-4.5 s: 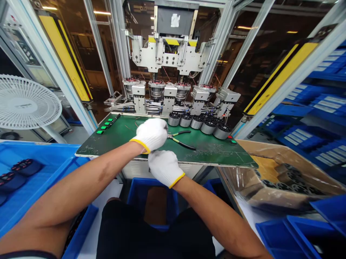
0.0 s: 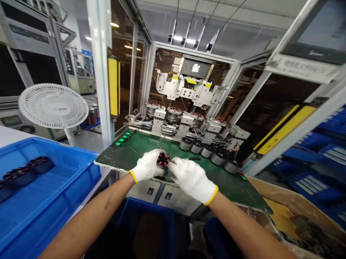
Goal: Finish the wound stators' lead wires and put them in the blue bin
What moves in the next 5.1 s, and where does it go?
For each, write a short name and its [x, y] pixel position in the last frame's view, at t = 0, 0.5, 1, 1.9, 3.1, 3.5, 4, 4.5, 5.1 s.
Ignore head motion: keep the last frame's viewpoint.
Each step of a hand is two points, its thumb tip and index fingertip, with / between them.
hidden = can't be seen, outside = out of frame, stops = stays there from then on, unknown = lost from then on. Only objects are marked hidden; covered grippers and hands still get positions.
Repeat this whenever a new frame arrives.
copper-wound stator: [163, 162] [163, 161] [162, 163] [165, 164] [170, 163] [165, 165] stops
right hand: [173, 172]/[172, 168] [174, 171]/[171, 167] [166, 174]/[160, 178] [179, 166]/[174, 155] [162, 171]/[156, 169] [177, 156]/[173, 155] [177, 154]/[173, 153] [172, 173]/[171, 174] [171, 172]/[170, 175]

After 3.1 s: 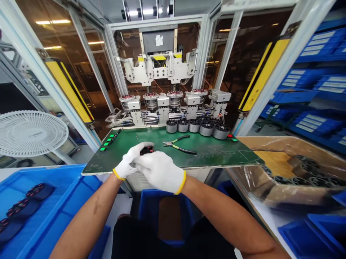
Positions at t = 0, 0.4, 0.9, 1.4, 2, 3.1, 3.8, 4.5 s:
right hand: [139, 163]/[134, 163] [156, 143]/[152, 143] [156, 141]/[152, 141] [157, 161]/[157, 161] [152, 160]/[154, 163] [160, 157]/[161, 156] [158, 167]/[158, 168] [165, 158]/[163, 159]

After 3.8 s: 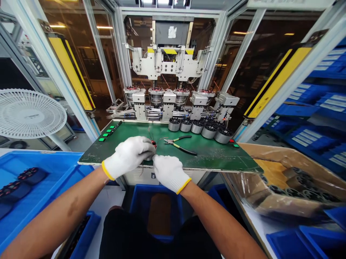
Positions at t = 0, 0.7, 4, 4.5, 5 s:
copper-wound stator: [151, 148] [151, 149] [149, 140] [152, 145] [145, 150]
left hand: [151, 149]/[155, 149] [153, 153]/[154, 150] [153, 152]/[155, 138] [153, 155]/[156, 138] [145, 160]/[154, 143]
right hand: [158, 163]/[158, 164] [167, 155]/[164, 156] unknown

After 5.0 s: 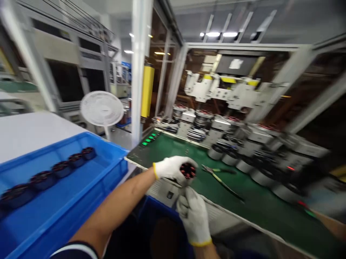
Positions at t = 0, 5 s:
green and black cutting pliers: [218, 178] [214, 254]
right hand: [189, 187]/[190, 199] outside/[209, 237]

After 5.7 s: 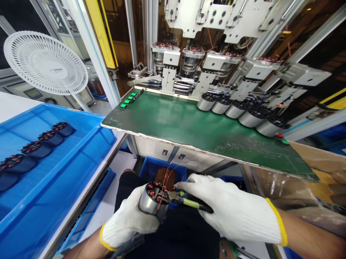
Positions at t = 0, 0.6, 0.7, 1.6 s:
copper-wound stator: [155, 200] [152, 201] [153, 205] [150, 211]
green and black cutting pliers: [187, 201] [184, 209] [189, 208] [184, 199]
left hand: [149, 222]/[155, 198] [146, 223]/[153, 192] [144, 225]/[153, 188] [149, 223]/[151, 186]
right hand: [209, 207]/[179, 187] [199, 221]/[182, 208] [204, 224]/[185, 210] [199, 213]/[179, 194]

